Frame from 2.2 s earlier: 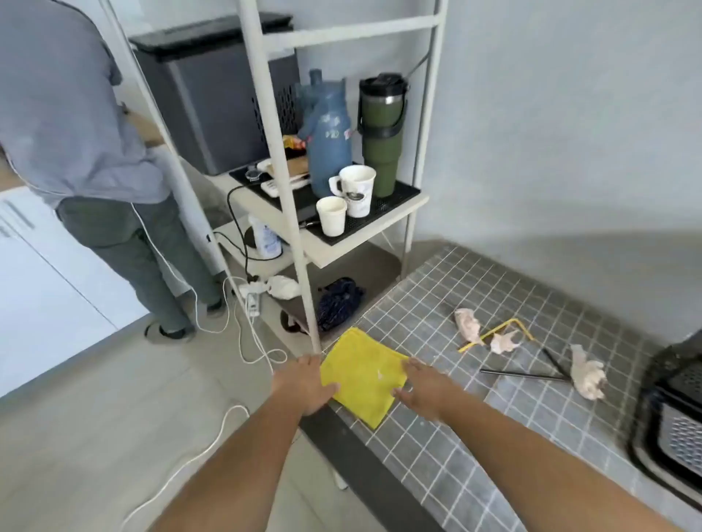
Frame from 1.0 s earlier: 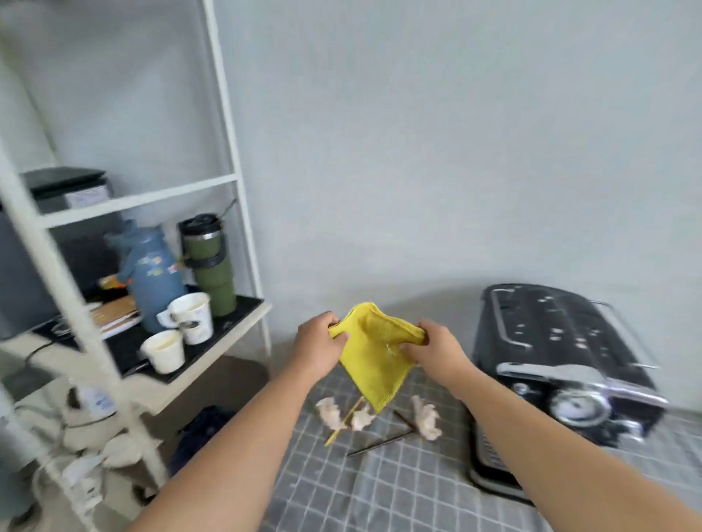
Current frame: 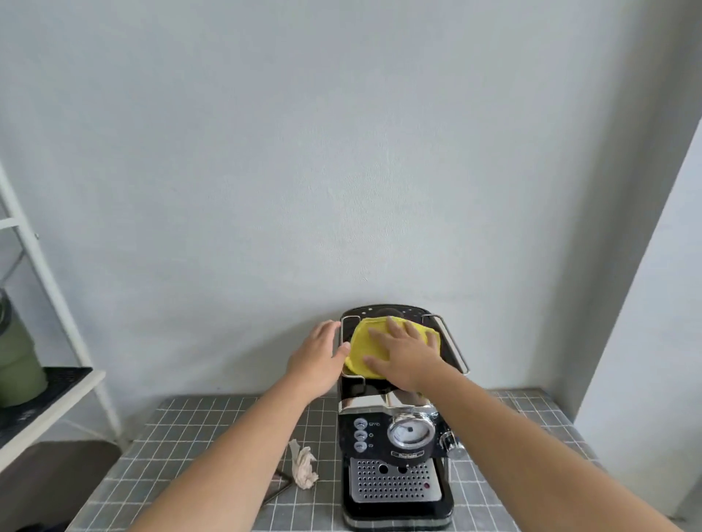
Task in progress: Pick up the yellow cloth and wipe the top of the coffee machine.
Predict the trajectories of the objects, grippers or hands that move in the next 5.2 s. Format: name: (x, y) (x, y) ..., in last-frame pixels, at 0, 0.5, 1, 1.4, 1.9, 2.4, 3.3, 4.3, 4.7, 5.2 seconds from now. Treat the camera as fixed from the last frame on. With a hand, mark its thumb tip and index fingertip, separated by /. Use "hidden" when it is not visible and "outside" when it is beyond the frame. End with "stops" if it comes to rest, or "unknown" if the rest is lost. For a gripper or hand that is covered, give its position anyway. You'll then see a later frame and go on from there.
yellow cloth: (386, 344) (388, 334) (403, 331) (387, 356) (391, 325) (381, 351) (394, 371) (395, 324) (396, 333) (417, 340)
right hand: (363, 356)/(367, 326) (346, 354)/(356, 326) (378, 338)/(387, 313) (375, 376)/(364, 351) (365, 338)/(361, 320) (367, 374)/(347, 356) (378, 387)/(366, 363) (360, 336)/(372, 308) (369, 344)/(369, 321) (383, 339)/(420, 321)

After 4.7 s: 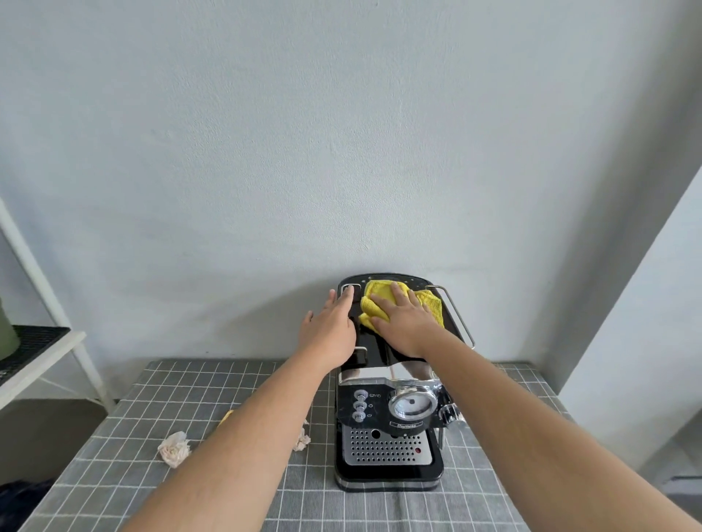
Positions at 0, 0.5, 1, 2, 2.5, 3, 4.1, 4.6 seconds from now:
yellow cloth: (399, 305) (420, 313) (399, 327) (384, 317) (393, 339) (385, 353) (410, 325) (376, 282)
left hand: (343, 316)/(350, 281) (344, 317)/(352, 283) (349, 314)/(351, 283) (348, 313)/(348, 284) (345, 315)/(349, 285) (344, 315)/(351, 285) (347, 309)/(344, 280) (349, 298)/(343, 268)
right hand: (371, 315)/(371, 291) (386, 311)/(423, 294) (380, 339)/(373, 311) (367, 342)/(349, 318) (407, 361)/(374, 351) (389, 377)/(344, 368) (382, 338)/(383, 307) (369, 279)/(361, 279)

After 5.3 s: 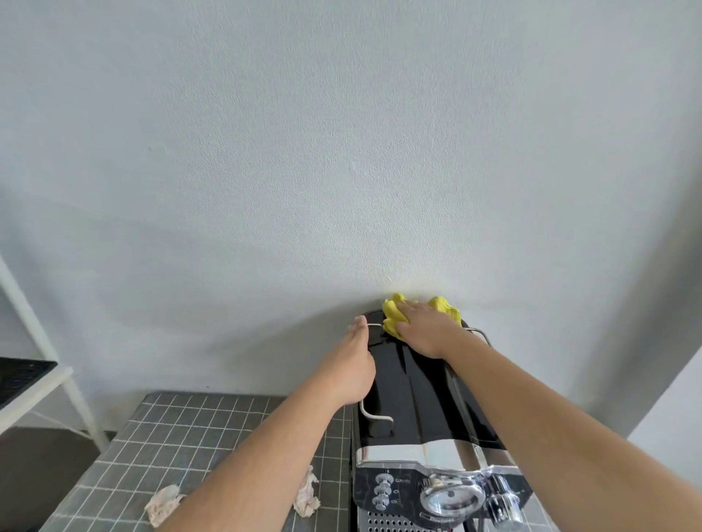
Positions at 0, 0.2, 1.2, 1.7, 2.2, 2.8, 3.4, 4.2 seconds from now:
yellow cloth: (417, 315) (396, 314) (422, 318) (428, 321) (406, 313) (428, 346) (426, 334) (438, 367)
right hand: (397, 321)/(395, 300) (390, 325)/(368, 310) (395, 324)/(408, 300) (409, 333)/(415, 312) (391, 324)/(387, 302) (397, 356)/(405, 322) (404, 340)/(407, 311) (437, 377)/(435, 375)

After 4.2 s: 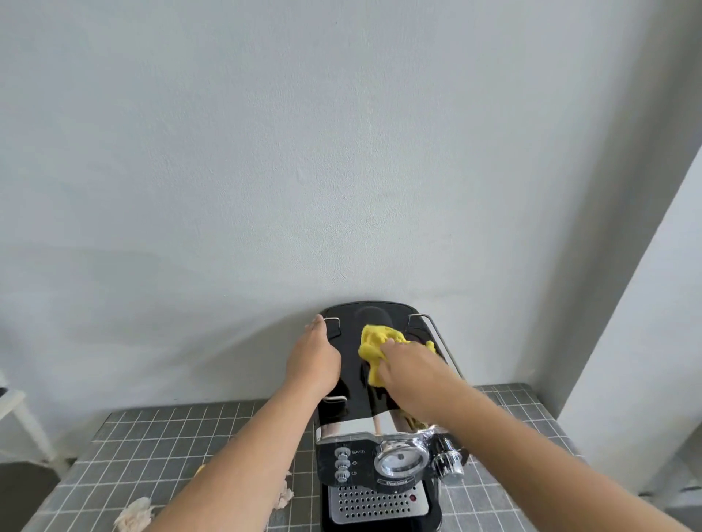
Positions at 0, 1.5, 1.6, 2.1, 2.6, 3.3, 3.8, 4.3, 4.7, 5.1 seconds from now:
yellow cloth: (386, 349) (398, 307) (397, 310) (404, 323) (403, 337) (385, 407) (456, 419) (515, 421) (376, 345) (391, 352)
left hand: (317, 344)/(314, 311) (317, 342)/(314, 309) (317, 342)/(314, 309) (318, 339)/(314, 311) (322, 343)/(317, 316) (323, 351)/(317, 323) (316, 353)/(316, 324) (329, 361)/(318, 331) stops
right hand: (385, 358)/(385, 357) (398, 319)/(393, 321) (400, 335)/(386, 330) (376, 338)/(380, 312) (402, 358)/(369, 331) outside/(364, 470) (469, 511)/(430, 438) (534, 437)/(502, 394) (387, 359)/(355, 327) (357, 359)/(348, 341)

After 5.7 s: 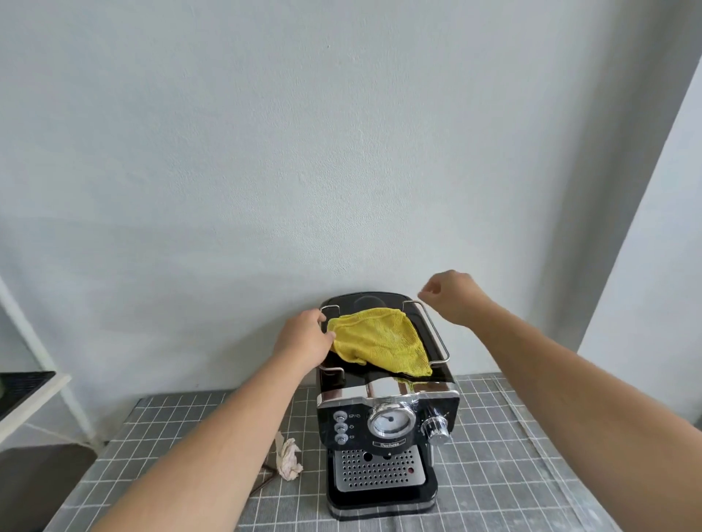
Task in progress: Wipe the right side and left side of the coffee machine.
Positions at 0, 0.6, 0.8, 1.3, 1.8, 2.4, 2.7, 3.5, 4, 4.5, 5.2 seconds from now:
yellow cloth: (380, 340) (380, 340) (380, 340) (380, 340) (380, 340) (380, 340) (380, 340) (380, 340) (355, 368) (371, 341) (453, 389)
black coffee machine: (385, 401) (385, 401) (380, 402) (353, 399) (342, 415) (374, 424) (358, 430) (344, 422) (349, 423) (350, 409) (350, 409)
left hand: (334, 332)/(324, 318) (326, 343)/(321, 324) (319, 338)/(321, 336) (310, 313)/(311, 313) (299, 326)/(299, 327) (316, 340)/(326, 345) (306, 337)/(318, 346) (315, 324)/(319, 334) (308, 332)/(308, 335) (319, 313)/(317, 307) (412, 351)/(412, 337)
right hand: (422, 292)/(426, 298) (424, 320)/(429, 320) (423, 318)/(425, 319) (422, 322)/(422, 324) (413, 337)/(413, 338) (438, 334)/(435, 340) (434, 344)/(433, 352) (425, 346)/(421, 353) (312, 359)/(315, 328) (364, 305)/(355, 328) (436, 369)/(440, 350)

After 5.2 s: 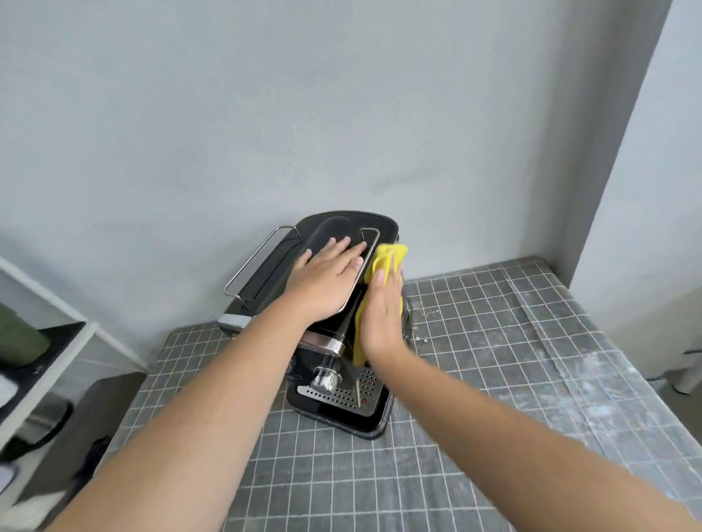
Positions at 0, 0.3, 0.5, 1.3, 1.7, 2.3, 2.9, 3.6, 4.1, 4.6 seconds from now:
yellow cloth: (381, 287) (373, 307) (394, 268) (393, 274) (396, 266) (396, 285) (406, 291) (404, 305) (400, 335) (393, 377)
left hand: (357, 255)/(365, 240) (357, 254)/(370, 242) (357, 253)/(370, 239) (367, 254)/(370, 237) (370, 240)/(376, 220) stops
right hand: (381, 270)/(394, 249) (362, 300)/(381, 267) (389, 251)/(401, 239) (384, 257)/(399, 246) (383, 257)/(398, 238) (372, 300)/(384, 264) (398, 278)/(404, 263) (396, 298)/(404, 279) (404, 314)/(403, 313) (400, 357)/(397, 353)

